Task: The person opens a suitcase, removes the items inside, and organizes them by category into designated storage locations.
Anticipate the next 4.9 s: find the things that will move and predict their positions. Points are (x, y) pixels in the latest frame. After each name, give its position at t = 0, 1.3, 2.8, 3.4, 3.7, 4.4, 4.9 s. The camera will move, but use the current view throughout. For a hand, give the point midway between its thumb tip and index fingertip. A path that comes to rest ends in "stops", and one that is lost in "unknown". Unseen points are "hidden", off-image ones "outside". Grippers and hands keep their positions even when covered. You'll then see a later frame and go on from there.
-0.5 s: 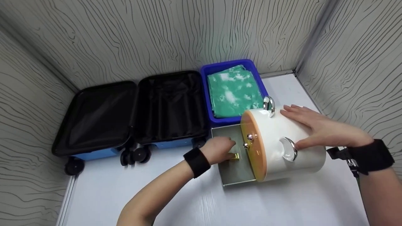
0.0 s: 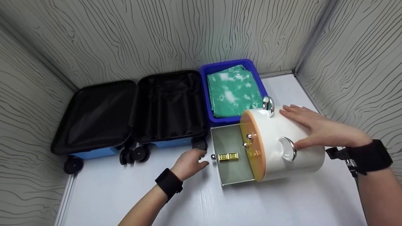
gray-green organizer drawer with silver knob: (232, 155) (236, 154) (247, 155) hidden hidden hidden hidden
left hand: (212, 166) (227, 162) (247, 158) (249, 160) (230, 148) (174, 141) unknown
right hand: (291, 133) (291, 133) (290, 133) (290, 133) (288, 129) (269, 108) (272, 112)

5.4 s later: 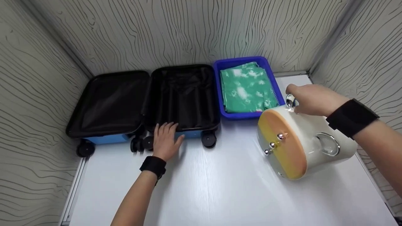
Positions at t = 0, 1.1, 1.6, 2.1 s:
white cosmetic organizer with orange front: (305, 141) (325, 116) (326, 101) (319, 88)
right hand: (297, 108) (319, 94) (322, 86) (317, 81)

